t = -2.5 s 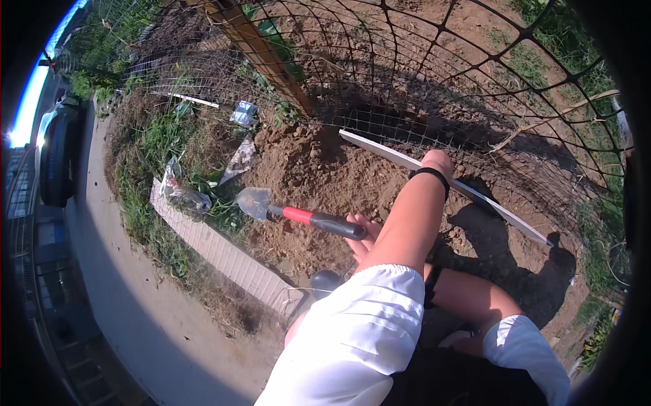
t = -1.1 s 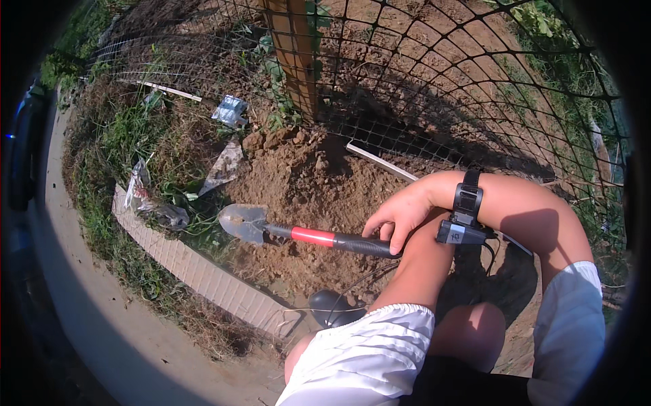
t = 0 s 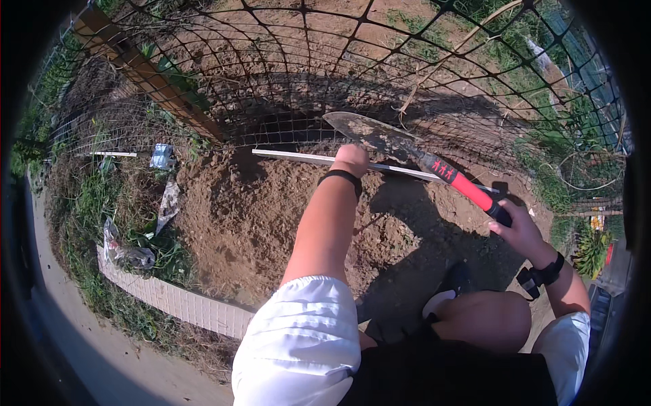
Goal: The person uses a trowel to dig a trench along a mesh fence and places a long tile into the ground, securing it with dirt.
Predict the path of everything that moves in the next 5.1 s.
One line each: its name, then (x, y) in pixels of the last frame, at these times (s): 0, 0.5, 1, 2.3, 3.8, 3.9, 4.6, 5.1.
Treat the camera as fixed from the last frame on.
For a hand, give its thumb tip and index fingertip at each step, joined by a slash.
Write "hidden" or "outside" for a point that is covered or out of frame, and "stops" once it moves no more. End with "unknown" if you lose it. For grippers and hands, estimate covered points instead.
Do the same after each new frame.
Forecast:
trowel with red and black handle: (427, 162) (459, 254) (439, 239) (390, 220) (358, 216) stops
long white tile: (376, 166) (393, 167) (386, 166) stops
left hand: (363, 160)/(362, 159) (348, 157)/(349, 158) (347, 155)/(349, 156) (358, 152)/(356, 151) (358, 151)/(353, 152) (358, 152)/(353, 152) (354, 155)/(354, 153) (353, 155)/(351, 155)
right hand: (491, 223)/(495, 208) (498, 275)/(505, 262) (482, 258)/(488, 246) (440, 232)/(446, 219) (386, 230)/(393, 219) (385, 231)/(392, 221) (380, 230)/(388, 222) (383, 234)/(386, 226)

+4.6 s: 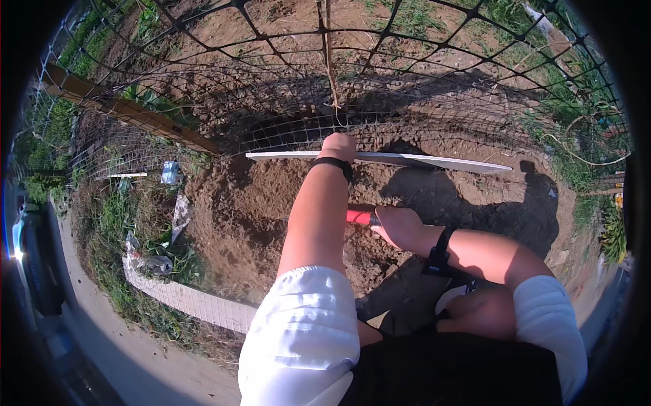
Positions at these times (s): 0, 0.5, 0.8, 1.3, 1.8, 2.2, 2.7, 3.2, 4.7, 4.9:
trowel with red and black handle: (353, 216) (350, 214) (359, 210) (394, 208) (420, 206) (441, 223) (459, 216) (459, 226) (508, 211) (519, 232)
long white tile: (380, 157) (381, 157) (381, 157) (390, 158) (391, 158) (392, 157) (395, 156) (394, 157) (397, 157) (403, 157)
right hand: (376, 226)/(384, 216) (376, 230)/(381, 221) (408, 232)/(417, 224) (445, 235)/(455, 229) (462, 228)/(472, 218) (484, 242)/(494, 233) (496, 232)/(505, 225) (489, 247)/(502, 243) (533, 247)/(541, 246) (538, 272)/(544, 273)

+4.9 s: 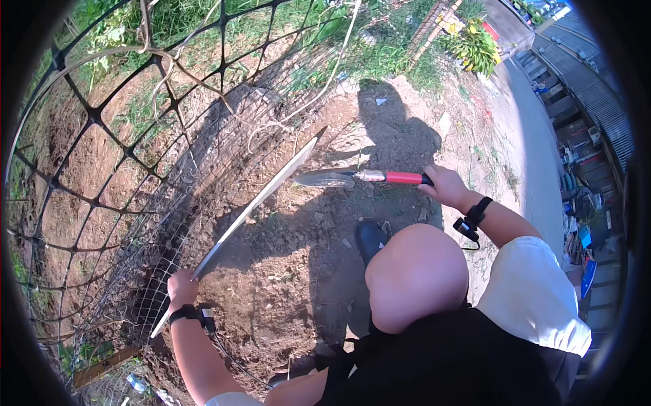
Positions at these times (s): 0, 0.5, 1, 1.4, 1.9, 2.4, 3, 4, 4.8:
trowel with red and black handle: (370, 177) (430, 217) (398, 195) (408, 200) (421, 196) (338, 125) (429, 218) (421, 188) (328, 126)
right hand: (421, 183)/(429, 175) (451, 236)/(455, 251) (402, 206)/(398, 221) (417, 219)/(414, 233) (434, 220)/(432, 233) (398, 147)/(409, 139) (442, 239)/(443, 253) (430, 210)/(428, 222) (390, 140)/(400, 135)

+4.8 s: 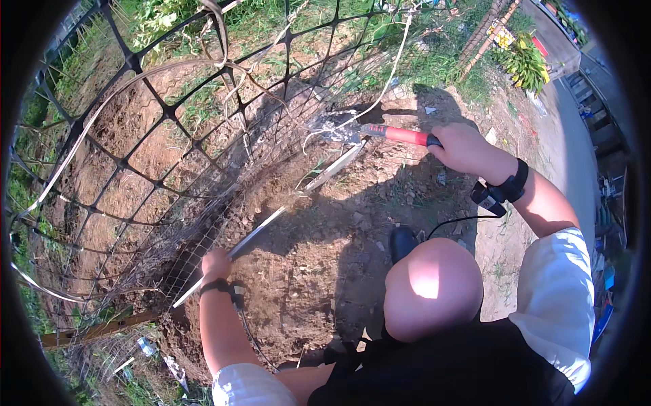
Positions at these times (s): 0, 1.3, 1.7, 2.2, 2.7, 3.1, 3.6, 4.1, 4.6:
trowel with red and black handle: (376, 131) (453, 190) (477, 197) (396, 177) (470, 183) (466, 172) (458, 159) (454, 145) (455, 156)
long white tile: (264, 224) (282, 201) (272, 210) (251, 235) (271, 215) stops
left hand: (227, 257)/(227, 254) (221, 262)/(212, 261) (224, 261)/(216, 255) (225, 258)/(225, 254) (222, 260)/(224, 254) (221, 263)/(219, 257) stops
right hand: (434, 152)/(444, 148) (456, 204)/(450, 217) (483, 225)/(477, 236) (445, 192)/(448, 194) (486, 206)/(488, 219) (472, 184)/(469, 197) (456, 174)/(456, 182) (452, 152)/(448, 162) (457, 171)/(450, 181)

